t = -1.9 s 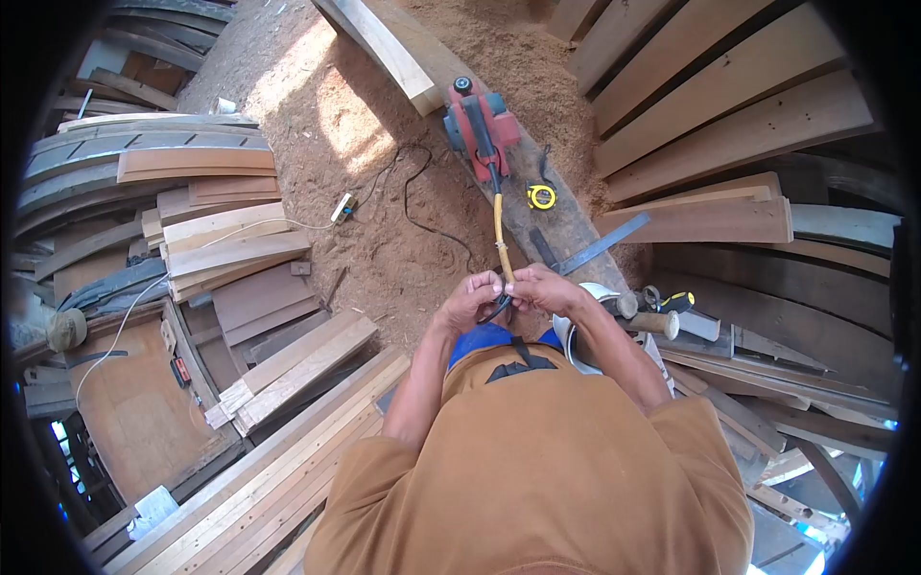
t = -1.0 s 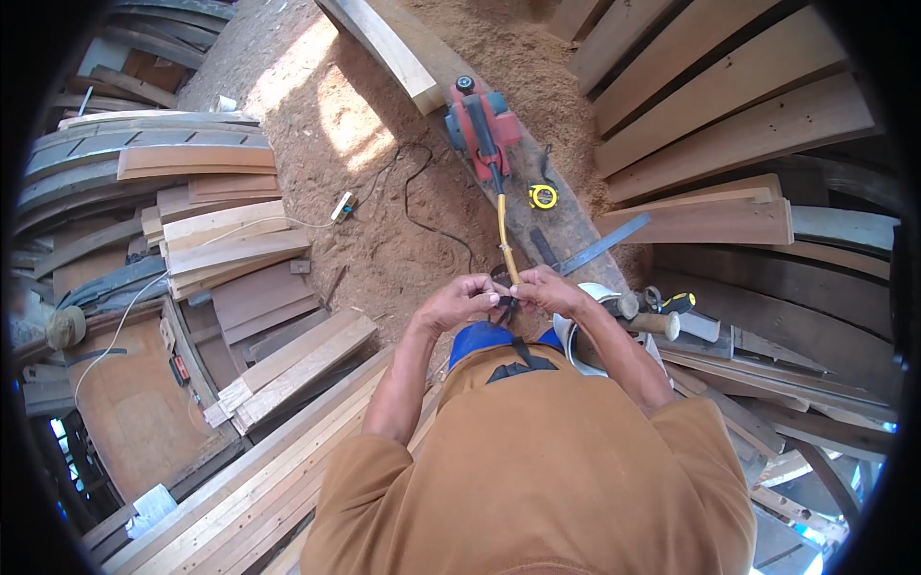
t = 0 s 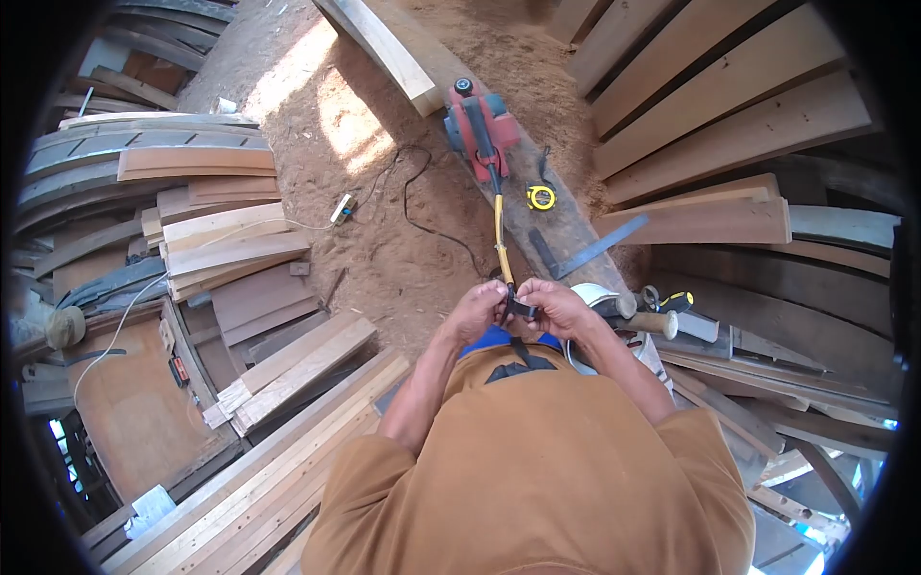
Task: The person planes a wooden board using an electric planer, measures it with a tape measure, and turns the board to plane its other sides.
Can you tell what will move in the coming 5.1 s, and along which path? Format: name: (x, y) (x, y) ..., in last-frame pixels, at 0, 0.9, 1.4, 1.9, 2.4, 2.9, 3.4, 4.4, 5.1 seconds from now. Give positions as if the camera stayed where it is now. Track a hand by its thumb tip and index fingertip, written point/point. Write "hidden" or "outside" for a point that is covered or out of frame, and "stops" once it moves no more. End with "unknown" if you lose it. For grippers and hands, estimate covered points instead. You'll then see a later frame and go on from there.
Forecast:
roll of black electrical tape: (525, 310) (508, 306) (495, 302) (491, 300) (516, 322) (507, 305) (510, 300) (512, 298) (524, 302)
left hand: (506, 290)/(506, 295) (501, 302)/(511, 290) (500, 312)/(507, 297) (506, 304)/(504, 292) (503, 331)/(505, 310) (509, 302)/(512, 294) (508, 307)/(512, 299) (498, 285)/(506, 279) (491, 307)/(499, 295)
right hand: (520, 298)/(521, 295) (516, 303)/(518, 312) (505, 303)/(515, 306) (510, 296)/(518, 304) (512, 295)/(517, 303) (501, 320)/(505, 298) (515, 312)/(521, 298) (511, 288)/(516, 288) (508, 284)/(500, 285)

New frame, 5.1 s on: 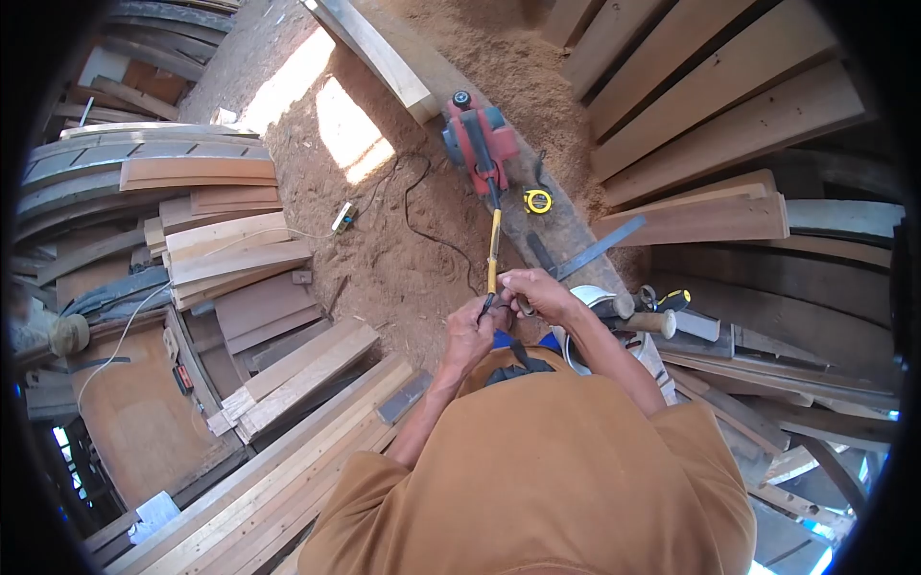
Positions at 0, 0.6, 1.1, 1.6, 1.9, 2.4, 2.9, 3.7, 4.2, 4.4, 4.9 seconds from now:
black power cord with yellow sleeve: (492, 276) (492, 281) (493, 281) (498, 278) (499, 280) (495, 251) (492, 244) (497, 233) (498, 243) (492, 233) (491, 266)
roll of black electrical tape: (522, 305) (514, 302) (547, 301) (564, 303) (573, 304) (592, 307) (640, 357) hidden hidden hidden hidden
left hand: (490, 310)/(497, 298) (490, 317)/(497, 305) (487, 287)/(501, 290) (506, 298)/(502, 301) (508, 303)/(505, 299) (502, 265)/(505, 263) (506, 266)/(501, 265) (543, 268)/(539, 249) (555, 284)/(542, 281) (504, 241)/(494, 232) (505, 290)/(508, 294)
right hand: (506, 287)/(498, 289) (495, 276)/(495, 283) (534, 276)/(529, 281) (487, 249)/(492, 256) (506, 246)/(503, 242) (601, 291)/(592, 277) (637, 361)/(644, 332) (646, 369)/(651, 373) (614, 368)/(623, 352) (614, 366)/(619, 352) (614, 366)/(617, 361)

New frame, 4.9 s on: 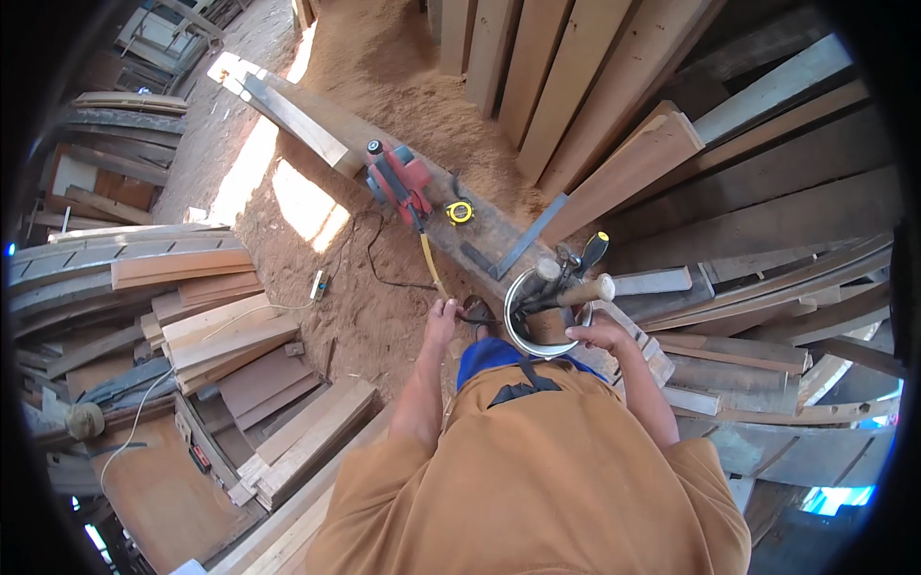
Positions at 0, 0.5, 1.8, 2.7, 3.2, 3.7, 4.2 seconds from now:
black power cord with yellow sleeve: (439, 283) (432, 288) (451, 299) (439, 299) (433, 296) (446, 264) (446, 264)
left hand: (452, 298)/(456, 302) (431, 308)/(440, 312) (432, 326)/(437, 324) (421, 332)/(428, 325) (425, 327)/(435, 321) (453, 372)/(455, 370) (471, 426)/(478, 424)
right hand: (568, 333)/(573, 330) (568, 332)/(572, 324) (419, 297)/(432, 303) (475, 319)/(479, 323) (607, 322)/(606, 327) (577, 322)/(576, 311) (569, 329)/(564, 327)

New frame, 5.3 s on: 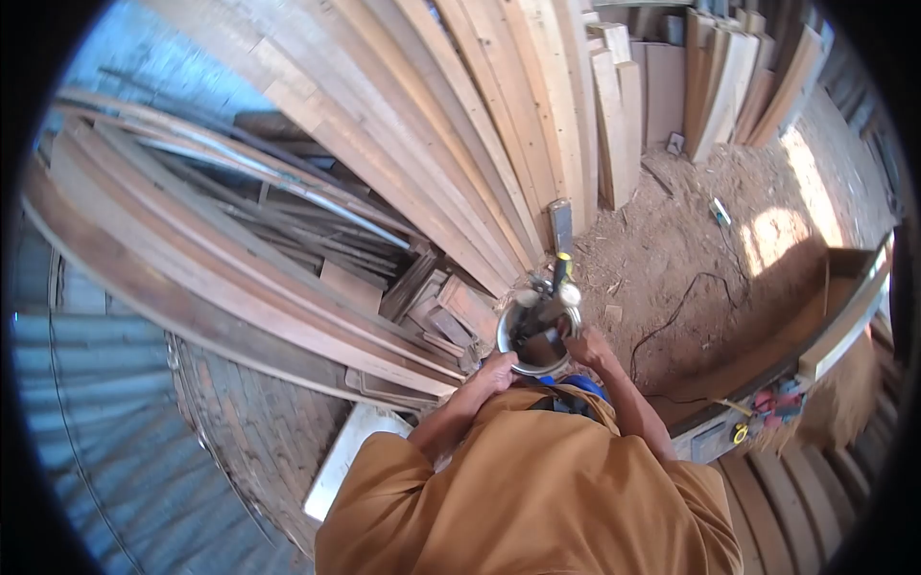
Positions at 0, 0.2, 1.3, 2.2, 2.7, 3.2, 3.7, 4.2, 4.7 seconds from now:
red electric planer: (779, 402) (779, 402) (779, 402) (779, 402) (779, 402) (779, 402) (779, 402) (781, 402) (802, 396)
white bucket of hand tools: (537, 335) (500, 328) (387, 267) (396, 267) (396, 267) hidden hidden hidden hidden
left hand: (523, 355)/(527, 344) (497, 357)/(504, 348) (392, 279)/(398, 275) (409, 288)/(414, 298) (487, 326)/(487, 330) (574, 242)/(573, 241) (685, 297)/(679, 294) (738, 334)/(735, 328) (754, 380)/(760, 380)
right hand: (567, 330)/(572, 335) (565, 329)/(565, 316) (608, 343)/(610, 344) (575, 329)/(577, 330) (605, 343)/(606, 343) (684, 383)/(680, 381) (746, 433)/(744, 435) (776, 409)/(774, 424) (820, 401)/(816, 404)

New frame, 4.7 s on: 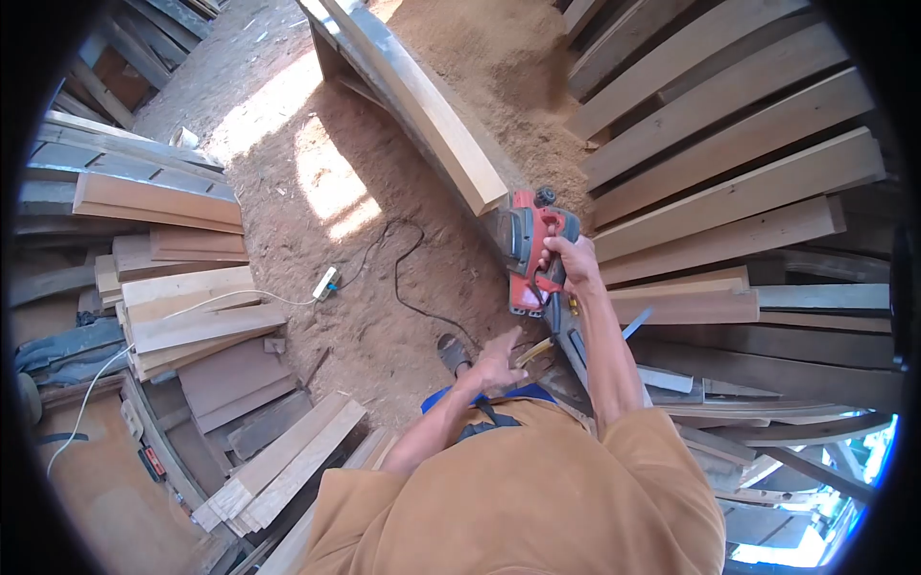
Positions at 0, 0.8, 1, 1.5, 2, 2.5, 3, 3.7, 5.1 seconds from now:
red electric planer: (535, 253) (510, 205) (500, 186) (397, 64) (443, 118) (490, 173) (388, 52) (472, 147) (516, 192)
black power cord with yellow sleeve: (525, 358) (476, 341) (482, 336) (417, 187) (456, 268) (472, 314) (417, 173) (505, 271) (549, 281)
left hand: (522, 364)/(520, 341) (391, 371)/(387, 371) (419, 360)/(417, 359) (398, 263)/(394, 269) (436, 304)/(429, 306) (430, 312)/(426, 310) (429, 233)/(416, 229) (439, 280)/(430, 281) (529, 269)/(532, 272)
right hand: (547, 238)/(549, 231) (518, 182)/(511, 192) (504, 168)/(498, 179) (389, 33)/(392, 47) (437, 94)/(437, 107) (495, 169)/(493, 175) (378, 22)/(384, 38) (471, 132)/(470, 142) (526, 189)/(521, 195)

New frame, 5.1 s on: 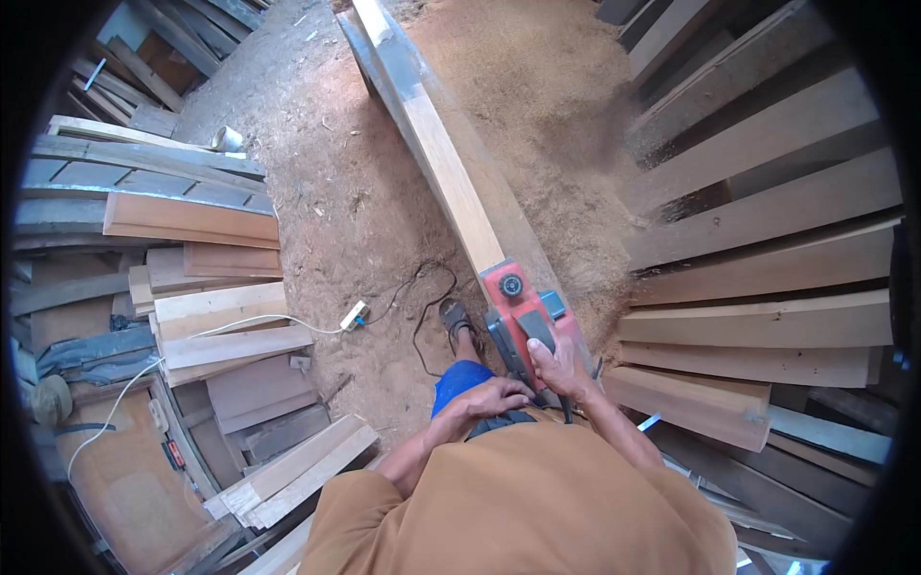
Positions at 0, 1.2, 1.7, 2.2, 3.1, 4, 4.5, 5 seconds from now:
red electric planer: (528, 323) (437, 158) (503, 306) (415, 130) (514, 269) (413, 74) (508, 272) (475, 201)
black power cord with yellow sleeve: (544, 413) (475, 291) (512, 404) (465, 287) (493, 392) (438, 220) (493, 389) (484, 321)
left hand: (526, 400)/(531, 397) (473, 312)/(473, 303) (489, 395)/(493, 387) (466, 335)/(463, 330) (449, 375)/(448, 372) (433, 300)/(431, 302) (449, 373)/(449, 368) (457, 351)/(451, 347)
right hand: (531, 339)/(530, 335) (423, 135)/(430, 156) (505, 325)/(504, 320) (403, 111)/(414, 135) (513, 282)/(513, 275) (399, 46)/(404, 62) (513, 288)/(506, 273) (467, 191)/(471, 195)

